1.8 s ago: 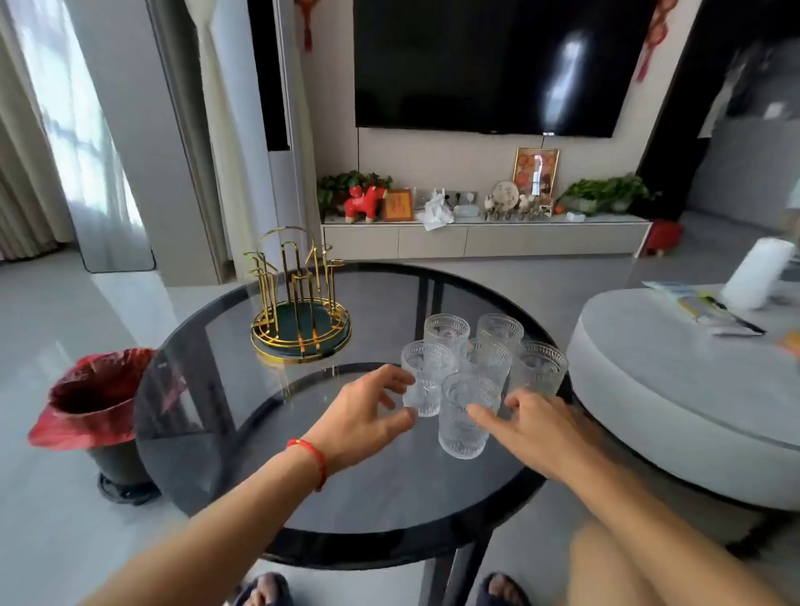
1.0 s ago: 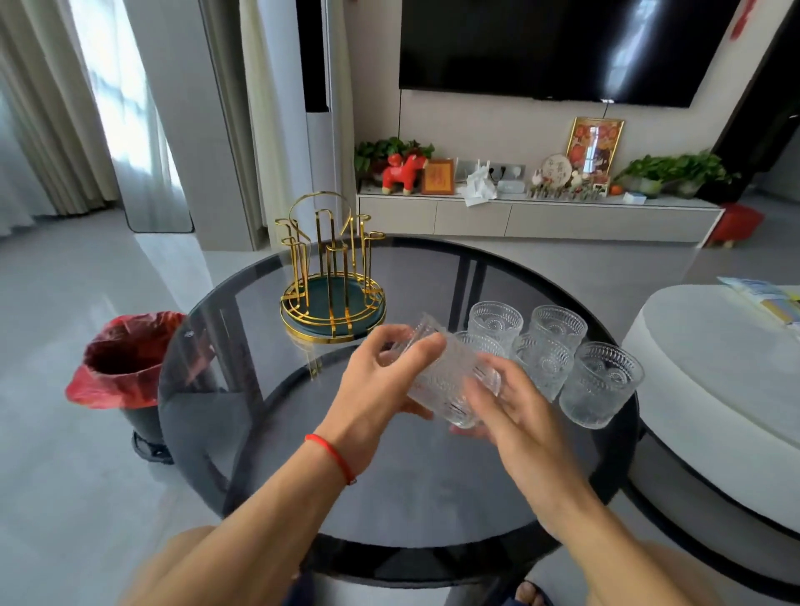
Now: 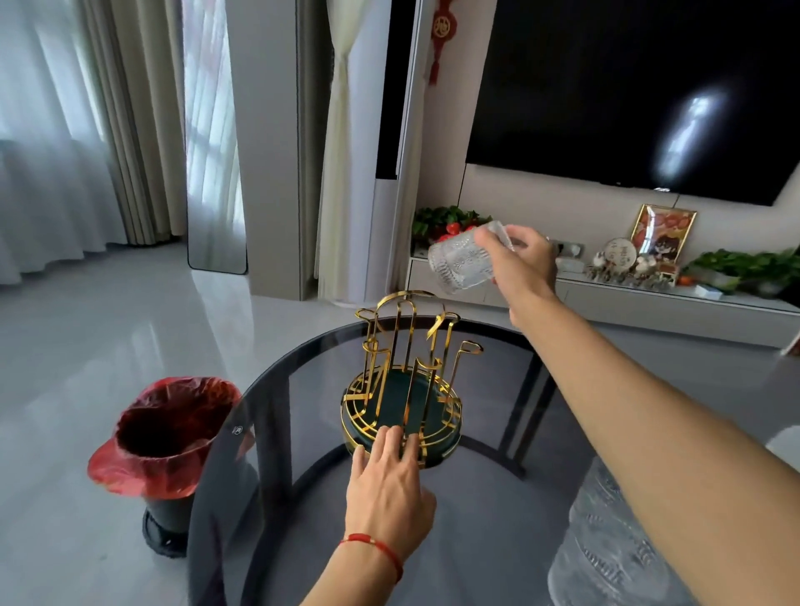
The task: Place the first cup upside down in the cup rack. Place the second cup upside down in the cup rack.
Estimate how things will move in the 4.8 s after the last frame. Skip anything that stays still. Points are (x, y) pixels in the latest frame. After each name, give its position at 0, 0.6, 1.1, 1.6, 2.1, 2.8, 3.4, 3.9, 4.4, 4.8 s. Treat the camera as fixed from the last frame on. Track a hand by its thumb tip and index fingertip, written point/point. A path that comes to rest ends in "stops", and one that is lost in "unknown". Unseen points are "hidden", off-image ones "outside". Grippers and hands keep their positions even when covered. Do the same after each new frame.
clear patterned glass cup: (469, 257) (405, 318) (400, 328) stops
clear patterned glass cup: (598, 565) (598, 565) (598, 565) (598, 565) (597, 561) (489, 512) (503, 448) (392, 232) (366, 289) (361, 329)
left hand: (425, 483)/(414, 428) (407, 484)/(405, 434) (407, 486)/(405, 442) (416, 485)/(405, 432) outside/(548, 503) (543, 516)/(475, 466) (426, 481)/(420, 448) (412, 493)/(410, 424) (416, 498)/(413, 426) (416, 499)/(412, 427)
right hand: (476, 228)/(492, 228) (401, 306)/(402, 284) (399, 307)/(393, 294) (481, 298)/(464, 303) (611, 508)/(598, 490) (564, 527)/(548, 491) (548, 449)/(516, 437) (394, 212)/(421, 184) (349, 277)/(361, 242) (349, 322)/(357, 285)

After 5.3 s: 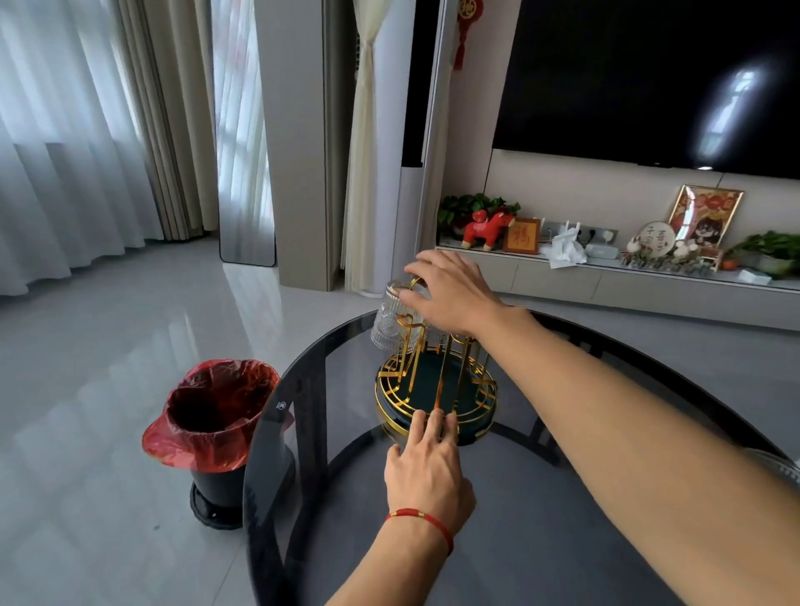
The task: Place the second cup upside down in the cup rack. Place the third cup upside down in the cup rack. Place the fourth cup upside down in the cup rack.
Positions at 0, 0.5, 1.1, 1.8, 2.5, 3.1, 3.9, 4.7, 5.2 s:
clear patterned glass cup: (672, 490) (672, 490) (639, 492) (558, 450) (603, 361) (516, 301) (487, 330) stops
clear patterned glass cup: (787, 595) (787, 595) (787, 595) (787, 595) (787, 595) (787, 595) (787, 595) (787, 595) (769, 585)
left hand: (456, 470)/(452, 404) (478, 482)/(466, 415) (604, 530)/(570, 438) (569, 444)/(542, 420) (486, 470)/(467, 421) (479, 474)/(465, 418) (477, 475)/(461, 417) (504, 495)/(497, 436) (589, 537)/(588, 476)
right hand: (402, 289)/(408, 265) (637, 482)/(650, 439) (607, 490)/(641, 419) (588, 447)/(538, 440) (633, 348)/(644, 344) (511, 278)/(546, 255) (472, 326)/(491, 292) (643, 522)/(638, 493) (730, 551)/outside

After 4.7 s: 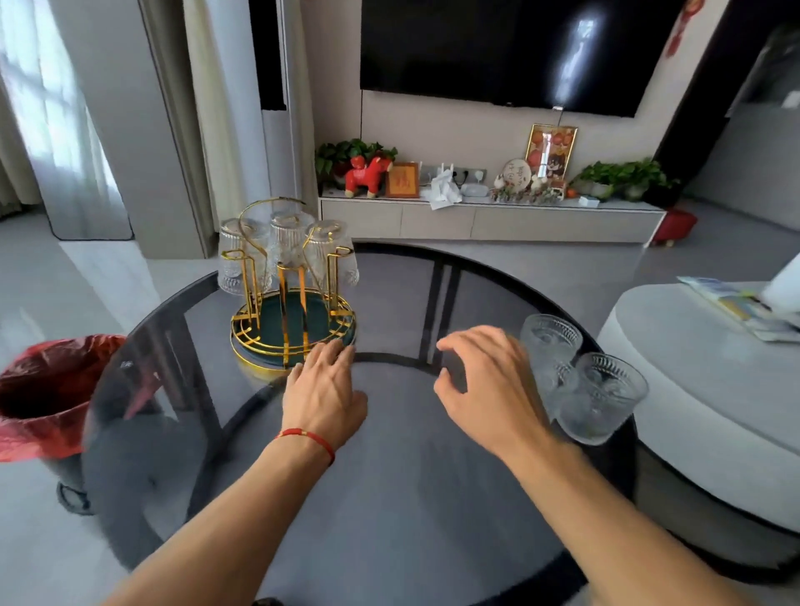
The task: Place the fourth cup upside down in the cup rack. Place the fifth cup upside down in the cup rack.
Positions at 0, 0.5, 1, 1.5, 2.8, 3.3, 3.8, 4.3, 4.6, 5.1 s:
clear patterned glass cup: (554, 385) (530, 395) (441, 390) (384, 342) (238, 266) (242, 288) stops
clear patterned glass cup: (550, 342) (550, 342) (550, 342) (550, 342) (550, 342) (550, 342) (550, 342) (550, 342) (534, 352) (408, 359)
left hand: (355, 389)/(348, 344) (416, 400)/(416, 356) (466, 404)/(430, 347) (395, 331)/(358, 311) (303, 392)/(297, 340) (305, 391)/(296, 339) (341, 374)/(329, 331) (400, 384)/(397, 343) (394, 390)/(397, 351) (431, 391)/(403, 337)
right hand: (446, 374)/(446, 356) (508, 380)/(552, 353) (433, 374)/(453, 328) (418, 335)/(386, 341) (226, 242)/(245, 214) (218, 267)/(234, 245) (396, 323)/(394, 296) (522, 348)/(542, 308) (520, 346)/(554, 321) (396, 358)/(425, 309)

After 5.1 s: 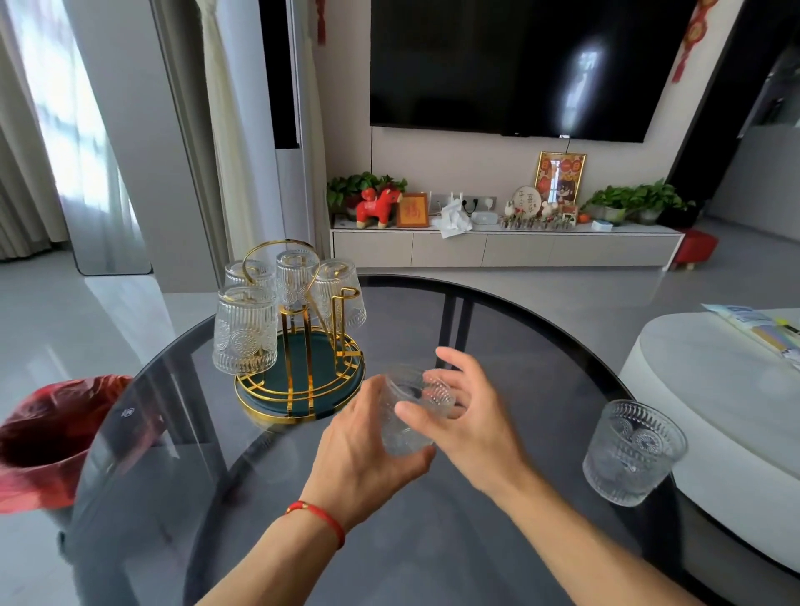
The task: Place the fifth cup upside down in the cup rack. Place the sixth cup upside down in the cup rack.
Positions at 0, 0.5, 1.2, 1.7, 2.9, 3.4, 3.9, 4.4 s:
clear patterned glass cup: (414, 410) (359, 382) (345, 290) (334, 324) (340, 332) stops
clear patterned glass cup: (631, 452) (631, 452) (631, 452) (631, 452) (616, 448) (466, 463) (412, 389) (298, 300)
left hand: (439, 445)/(408, 384) (385, 391)/(346, 365) (327, 435)/(324, 394) (327, 436)/(323, 396) (488, 486)/(476, 415) (497, 512)/(466, 412) (388, 370)/(377, 369) (318, 439)/(311, 405)
right hand: (400, 409)/(431, 352) (407, 375)/(368, 381) (338, 270)/(361, 240) (316, 307)/(332, 281) (592, 452)/(652, 432) (468, 517)/(458, 404) (437, 377)/(411, 375) (282, 293)/(321, 237)

